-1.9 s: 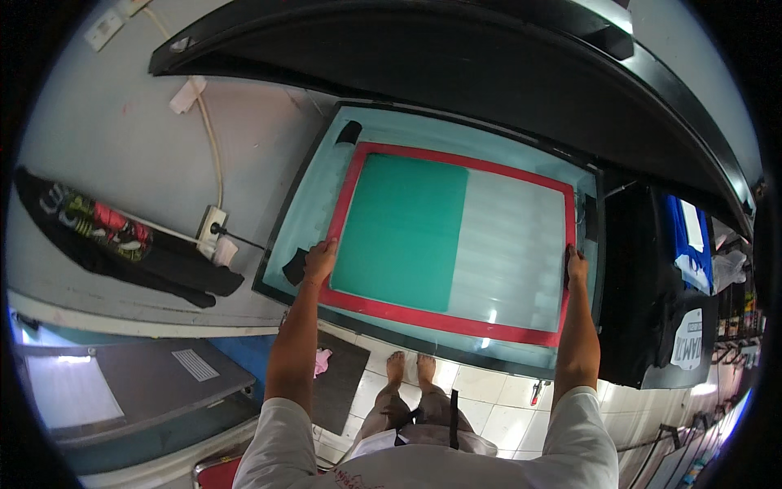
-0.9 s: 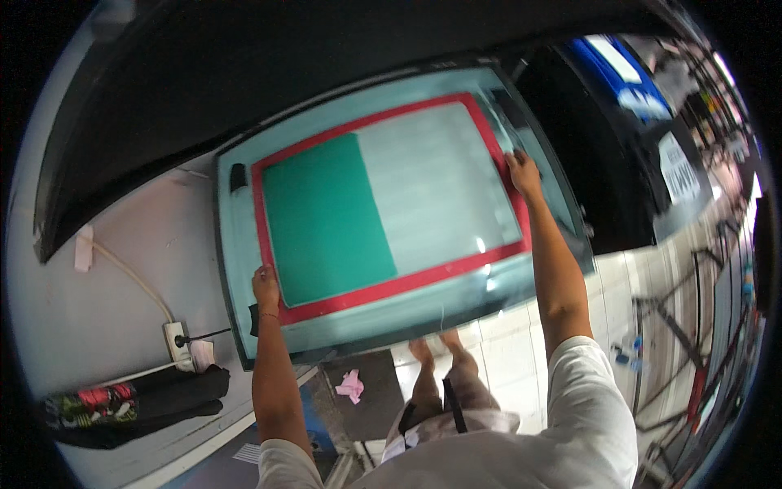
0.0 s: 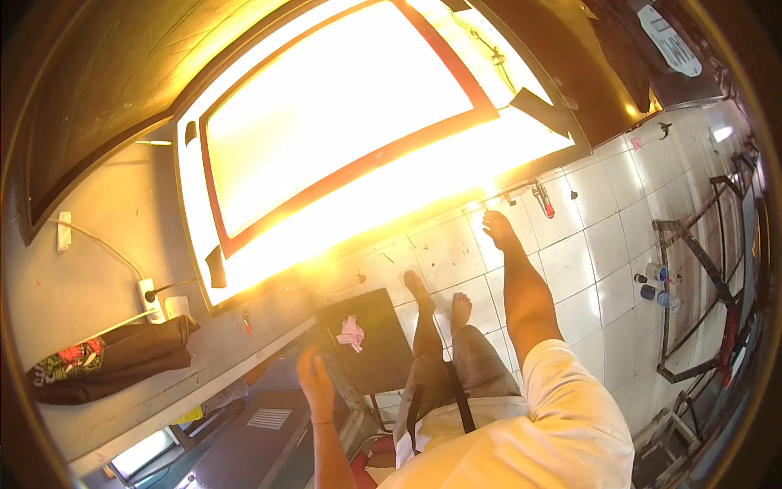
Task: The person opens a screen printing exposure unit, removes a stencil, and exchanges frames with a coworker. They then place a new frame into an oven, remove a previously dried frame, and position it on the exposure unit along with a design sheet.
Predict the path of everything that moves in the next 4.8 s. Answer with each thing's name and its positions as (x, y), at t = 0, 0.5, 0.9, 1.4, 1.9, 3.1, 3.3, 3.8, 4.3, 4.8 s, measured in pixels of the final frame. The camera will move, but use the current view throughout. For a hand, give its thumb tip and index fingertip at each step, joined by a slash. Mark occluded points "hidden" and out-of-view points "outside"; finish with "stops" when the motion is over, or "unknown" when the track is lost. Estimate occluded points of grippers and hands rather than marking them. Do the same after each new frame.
design sheet with thin line drawing: hidden hidden (735, 346) (735, 346) (735, 346) hidden (742, 219) (677, 144) (616, 90) (603, 70)
Scoot & Chill design sheet: hidden hidden hidden hidden hidden hidden (755, 231) (701, 152) (637, 82) (621, 60)
JKT.MADNESS design cutout: (668, 40) (668, 40) (668, 40) (668, 40) (668, 40) (668, 40) (668, 40) (668, 40) (632, 42) (669, 20)
left hand: (317, 359)/(314, 350) (412, 340)/(412, 335) (493, 262)/(486, 262) (567, 308)/(559, 307) (657, 251)/(648, 250) (705, 296)/(698, 293) (708, 276)/(703, 277) (694, 196)/(681, 169) (620, 82)/(614, 84) (595, 50)/(592, 57)
right hand: (483, 224)/(480, 215) (503, 302)/(501, 301) (583, 370)/(586, 369) (695, 367)/(692, 366) (711, 377)/(708, 381) unknown

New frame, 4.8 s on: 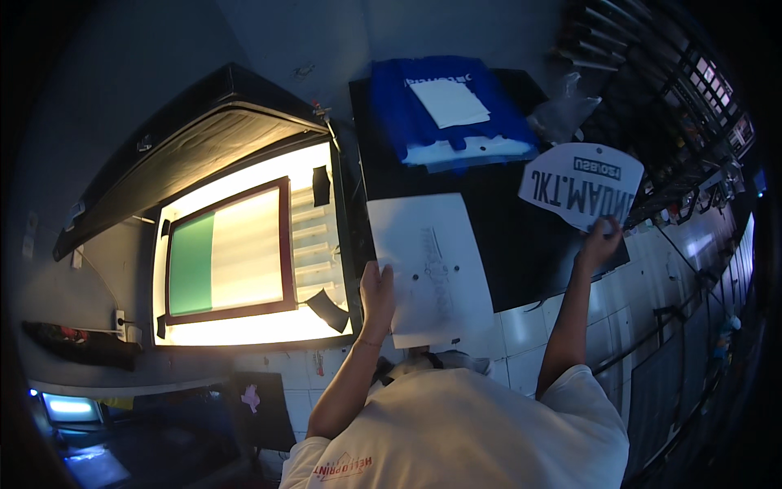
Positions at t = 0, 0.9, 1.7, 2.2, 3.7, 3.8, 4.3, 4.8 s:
design sheet with thin line drawing: (430, 271) (442, 250) (476, 229) (316, 295) (180, 309) (187, 298) (266, 297) (261, 299)
Scoot & Chill design sheet: (430, 271) (429, 253) (407, 242) stops
JKT.MADNESS design cutout: (582, 185) (553, 205) stops
left hand: (389, 268)/(387, 273) (391, 238)/(389, 249) (397, 277)/(402, 269) (263, 354)/(267, 348) (203, 329)/(226, 326) (200, 320)/(216, 311) (228, 326)/(234, 328) (223, 318)/(224, 318)
right hand: (598, 217)/(607, 215) (487, 252)/(491, 254) (529, 242)/(529, 242) (349, 313)/(359, 302) (165, 301)/(168, 296) (176, 291)/(182, 286) (282, 331)/(288, 330) (274, 342)/(277, 345)

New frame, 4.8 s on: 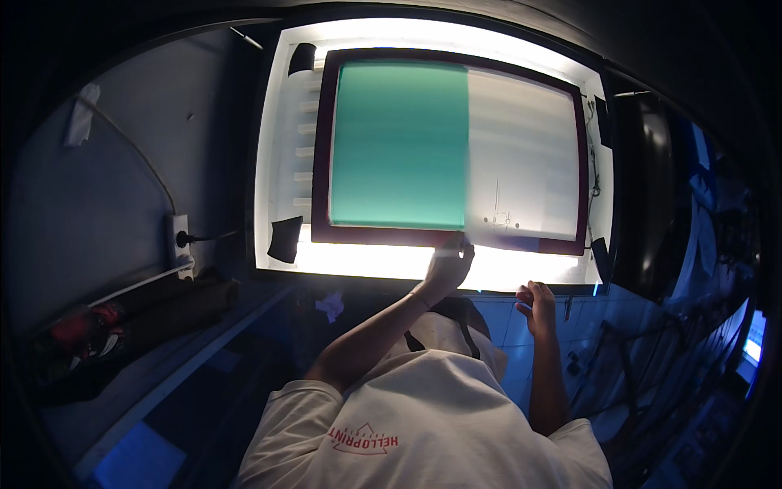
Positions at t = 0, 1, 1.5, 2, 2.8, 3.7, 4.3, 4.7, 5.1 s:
design sheet with thin line drawing: (502, 218) (425, 141) (424, 139) (422, 139) (423, 137) (416, 134) (420, 138) stops
left hand: (470, 244)/(466, 244) (384, 168)/(374, 165) (380, 163)/(372, 162) (378, 163)/(370, 163) (378, 162)/(371, 163) (364, 157)/(354, 158) (375, 167)/(367, 163) (377, 166)/(368, 158) (393, 160)/(392, 142)
right hand: (531, 284)/(529, 286) (478, 204)/(484, 211) (474, 205)/(480, 211) unknown

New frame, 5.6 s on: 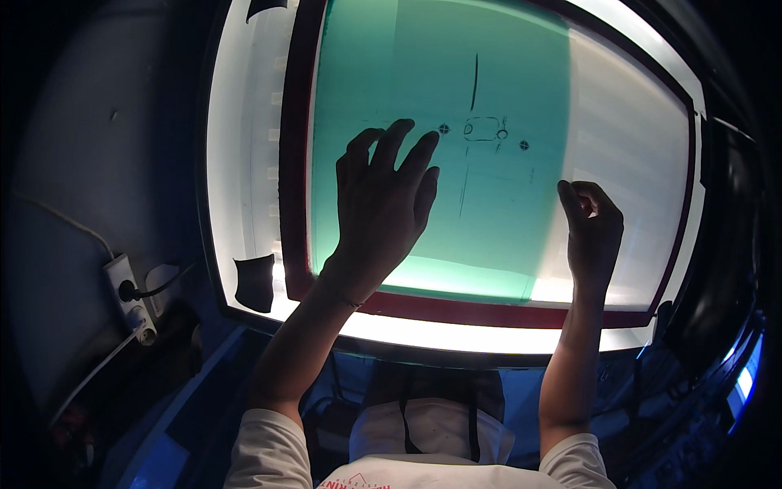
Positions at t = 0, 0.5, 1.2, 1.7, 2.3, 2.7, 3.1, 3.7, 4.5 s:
right hand: (564, 185)/(567, 192) (562, 188)/(567, 197) (560, 187)/(564, 199) (560, 185)/(563, 200) (559, 188)/(568, 190) (514, 191)/(519, 157) (524, 189)/(528, 157) stops

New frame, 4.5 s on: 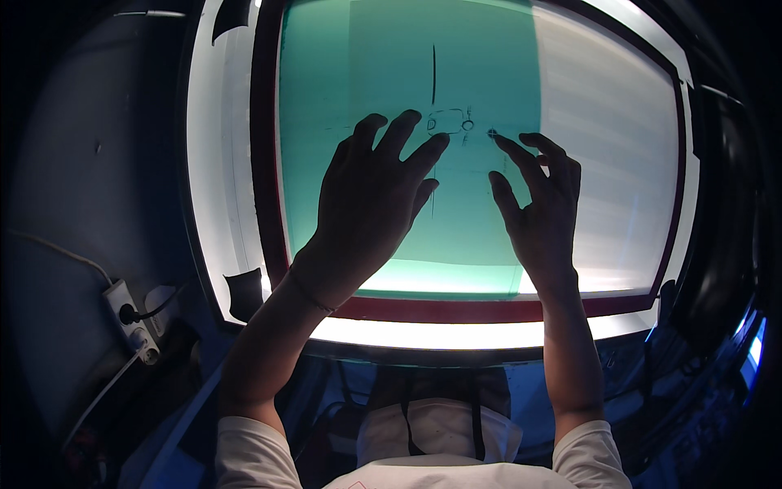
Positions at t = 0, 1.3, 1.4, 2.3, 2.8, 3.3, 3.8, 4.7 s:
design sheet with thin line drawing: (450, 128) (451, 123) (444, 123) (449, 126) (449, 126) (449, 122) (440, 122) (435, 115)
left hand: (426, 183)/(440, 141) (420, 176)/(438, 136) (416, 177)/(432, 134) (424, 177)/(439, 137) (423, 177)/(438, 136) (418, 173)/(436, 135) (412, 175)/(428, 136) (432, 167)/(448, 126)
right hand: (498, 177)/(502, 144) (700, 272)/(699, 270) (699, 243)/(695, 238) (536, 143)/(553, 141) (556, 123)/(574, 144) (684, 282)/(680, 286) (690, 269)/(688, 266) (359, 117)/(362, 106)

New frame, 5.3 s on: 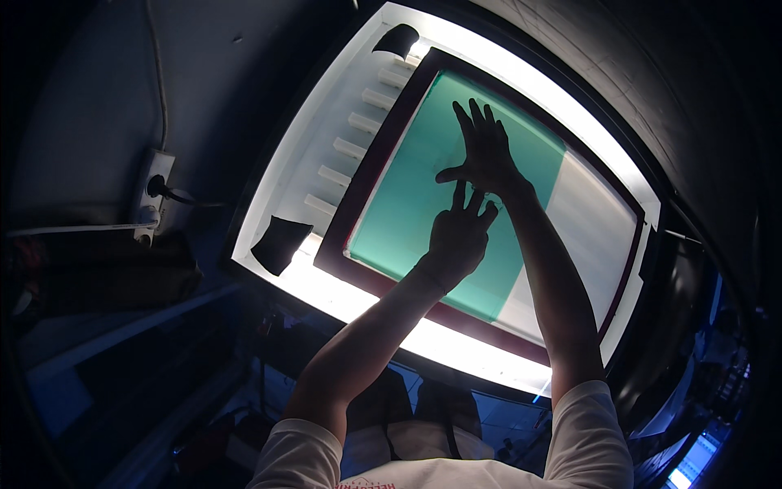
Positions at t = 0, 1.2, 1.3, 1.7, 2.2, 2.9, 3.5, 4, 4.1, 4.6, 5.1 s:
red screen printing frame with half-green mesh: (519, 220) (519, 220) (521, 220) (530, 259) (581, 274) (520, 214) (513, 206) (513, 203) (513, 203) (516, 201) (509, 197)
design sheet with thin line drawing: (486, 194) (474, 182) (474, 182) (458, 221) (466, 201) (475, 178) (473, 175) (474, 175) (474, 176) (487, 174) (481, 169)
left hand: (478, 227)/(490, 203) (383, 135)/(373, 134) (382, 136)/(373, 136) (326, 172)/(329, 164) (236, 158)/(257, 113) (384, 150)/(384, 115) (383, 146)/(384, 116) (389, 149)/(383, 117) (389, 149)/(384, 116) (338, 187)/(334, 172) (277, 217)/(257, 212)
right hand: (438, 176)/(459, 106) (608, 288)/(604, 289) (611, 291)/(605, 292) (631, 340)/(626, 331) (667, 394)/(664, 380) (605, 303)/(611, 284) (594, 293)/(601, 278) (596, 292)/(603, 280) (597, 292)/(603, 280) (588, 311)/(594, 308) (594, 331)/(602, 333)

